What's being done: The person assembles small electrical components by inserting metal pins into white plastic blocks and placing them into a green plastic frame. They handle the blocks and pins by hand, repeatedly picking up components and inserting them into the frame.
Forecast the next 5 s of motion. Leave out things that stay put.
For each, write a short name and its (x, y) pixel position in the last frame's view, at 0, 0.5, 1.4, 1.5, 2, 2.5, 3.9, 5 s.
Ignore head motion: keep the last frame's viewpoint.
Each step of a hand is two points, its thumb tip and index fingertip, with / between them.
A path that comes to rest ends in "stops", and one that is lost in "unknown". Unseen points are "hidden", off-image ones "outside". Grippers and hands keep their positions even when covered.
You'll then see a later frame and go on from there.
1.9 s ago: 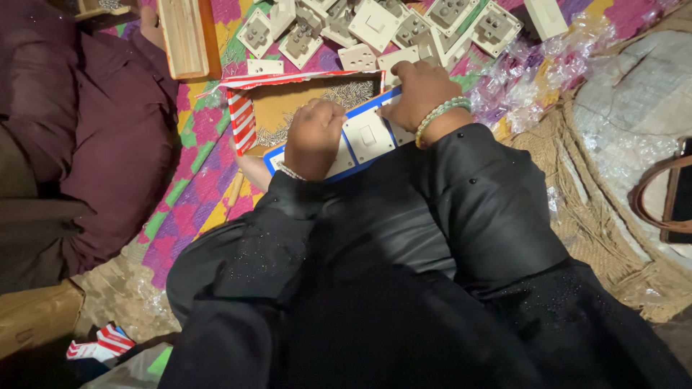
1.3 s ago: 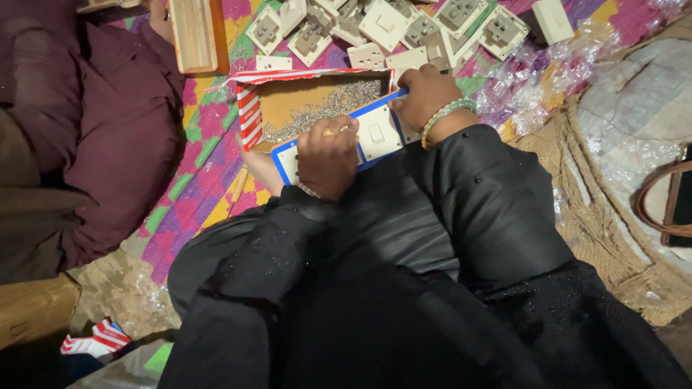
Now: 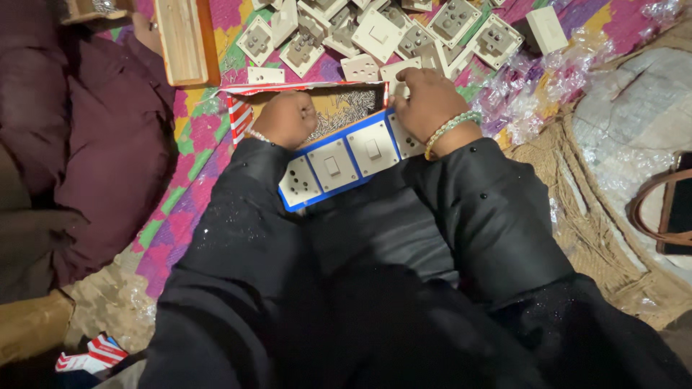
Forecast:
blue switchboard with white switches and sockets: (351, 158) (351, 150) (352, 145) (351, 144) (355, 148) (351, 149) (343, 146) (345, 157)
left hand: (313, 117)/(309, 115) (340, 116)/(347, 104) (387, 142)/(377, 116) (386, 142)/(377, 117) (334, 112)/(317, 108) (323, 94)/(319, 96) (386, 168)/(388, 160) (293, 124)/(288, 125)
right hand: (397, 95)/(402, 77) (390, 117)/(403, 81) (393, 110)/(405, 80) (394, 110)/(403, 80) (394, 98)/(409, 76) (397, 95)/(407, 78) (406, 104)/(413, 79) (407, 89)/(424, 78)

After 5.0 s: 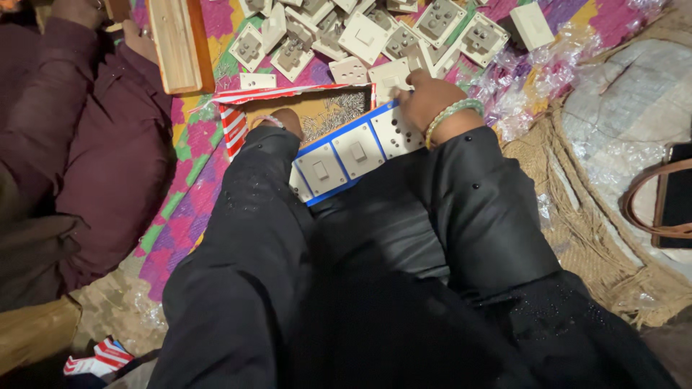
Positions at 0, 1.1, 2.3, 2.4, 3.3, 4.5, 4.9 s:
left hand: (292, 129)/(288, 130) (373, 123)/(371, 118) (293, 140)/(274, 138) (289, 146)/(280, 141) (344, 117)/(339, 112) (395, 127)/(390, 115) (289, 147)/(278, 145)
right hand: (397, 92)/(415, 81) (389, 99)/(405, 86) (384, 103)/(402, 94) (386, 101)/(402, 94) (405, 92)/(413, 96) (405, 102)/(406, 97) (398, 97)/(409, 98)

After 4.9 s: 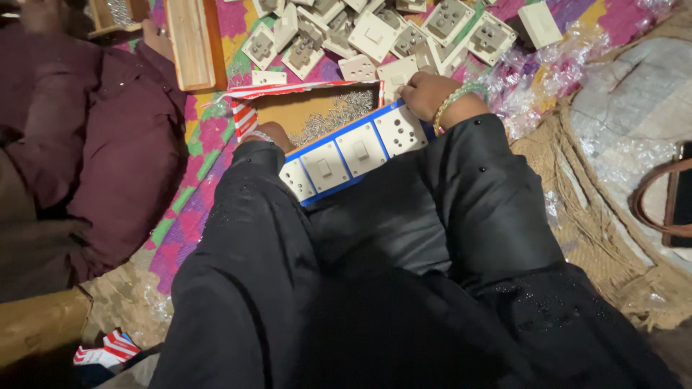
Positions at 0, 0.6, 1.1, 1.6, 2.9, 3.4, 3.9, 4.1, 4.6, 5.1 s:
left hand: (290, 139)/(280, 139) (321, 125)/(320, 122) (387, 149)/(382, 148) (389, 155)/(390, 147) (291, 145)/(279, 137) (284, 143)/(277, 132) (282, 138)/(277, 134) (282, 135)/(278, 130) (285, 144)/(283, 140) (306, 127)/(304, 126)
right hand: (401, 86)/(412, 88) (394, 98)/(409, 93) (390, 109)/(405, 75) (390, 111)/(404, 78) (391, 103)/(407, 84) (389, 96)/(407, 81) (394, 96)/(409, 82) stops

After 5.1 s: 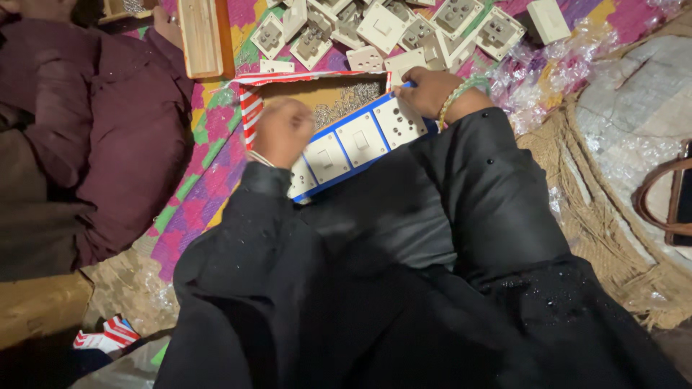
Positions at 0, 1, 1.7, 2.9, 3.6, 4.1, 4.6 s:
blue switchboard with white switches and sockets: (344, 148) (349, 145) (347, 146) (324, 161) (304, 175) (241, 181) (155, 135)
left hand: (308, 118)/(307, 117) (410, 134)/(410, 130) (419, 142)/(418, 136) (355, 175)/(341, 111) (346, 190)/(304, 127) (313, 169)/(252, 118) (225, 121)/(155, 94)
right hand: (399, 91)/(411, 78) (417, 96)/(403, 81) (409, 98)/(400, 85) (399, 93)/(408, 73) (381, 87)/(386, 69) (378, 100)/(379, 61) (356, 172)/(356, 145)

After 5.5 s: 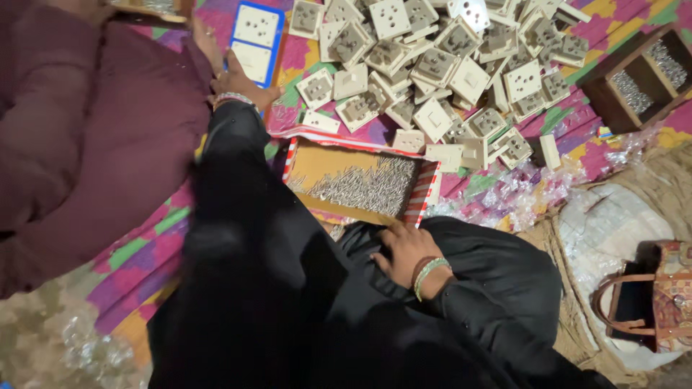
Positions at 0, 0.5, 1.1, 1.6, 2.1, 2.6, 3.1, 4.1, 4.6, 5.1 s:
blue switchboard with white switches and sockets: (249, 78) (243, 107) stops
green plastic frame: hidden hidden hidden (200, 301) (239, 237) (408, 279) (611, 277) (508, 234) stops
white socket block: hidden hidden hidden hidden hidden hidden hidden (525, 123) (525, 123) (507, 100)
left hand: (276, 95)/(223, 51) (283, 207)/(277, 195) (324, 306)/(313, 284) (371, 351)/(358, 327) (298, 257)/(347, 209) (432, 313)/(504, 280) (373, 300)/(384, 262) (382, 304)/(381, 279) (388, 306)/(393, 273) (390, 299)/(399, 262)
right hand: (376, 257)/(383, 237) (372, 257)/(384, 235) (398, 345)/(391, 307) (444, 324)/(441, 293) (447, 317)/(448, 283) (478, 288)/(479, 254) (654, 318)/(654, 298) (566, 175)/(570, 174) (494, 146)/(505, 134) (501, 110)/(525, 96)

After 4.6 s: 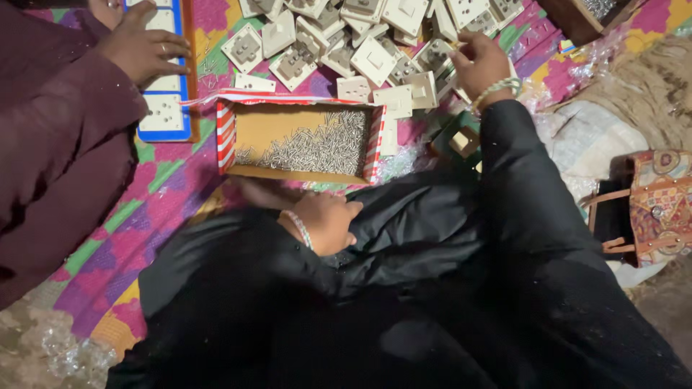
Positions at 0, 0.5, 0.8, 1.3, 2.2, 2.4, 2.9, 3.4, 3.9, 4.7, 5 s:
green plastic frame: (467, 146) (467, 146) (467, 146) (467, 146) (467, 146) (467, 146) (528, 147) (541, 144) (454, 134) (434, 142) (437, 145)
white socket block: (468, 11) outside outside (411, 97) (365, 180) (359, 174) (328, 148) (328, 144) (335, 149) (349, 144) (349, 148)
left hand: (353, 242)/(356, 208) (352, 234)/(360, 195) (350, 230)/(356, 193) (356, 157)/(344, 125) (368, 162)/(364, 155) (356, 154)/(349, 151) (324, 139)/(320, 144) (321, 134)/(317, 138) (333, 136)/(331, 136) (343, 137)/(338, 144) (343, 138)/(338, 148)
right hand: (455, 53)/(466, 37) (464, 13)/outside (475, 3)/outside (443, 85)/(443, 65) (400, 148)/(398, 127) (452, 137)/(451, 111) (545, 166)/(548, 131) (535, 179)/(556, 130) (443, 187)/(436, 128) (431, 184)/(424, 138) (433, 187)/(426, 140)

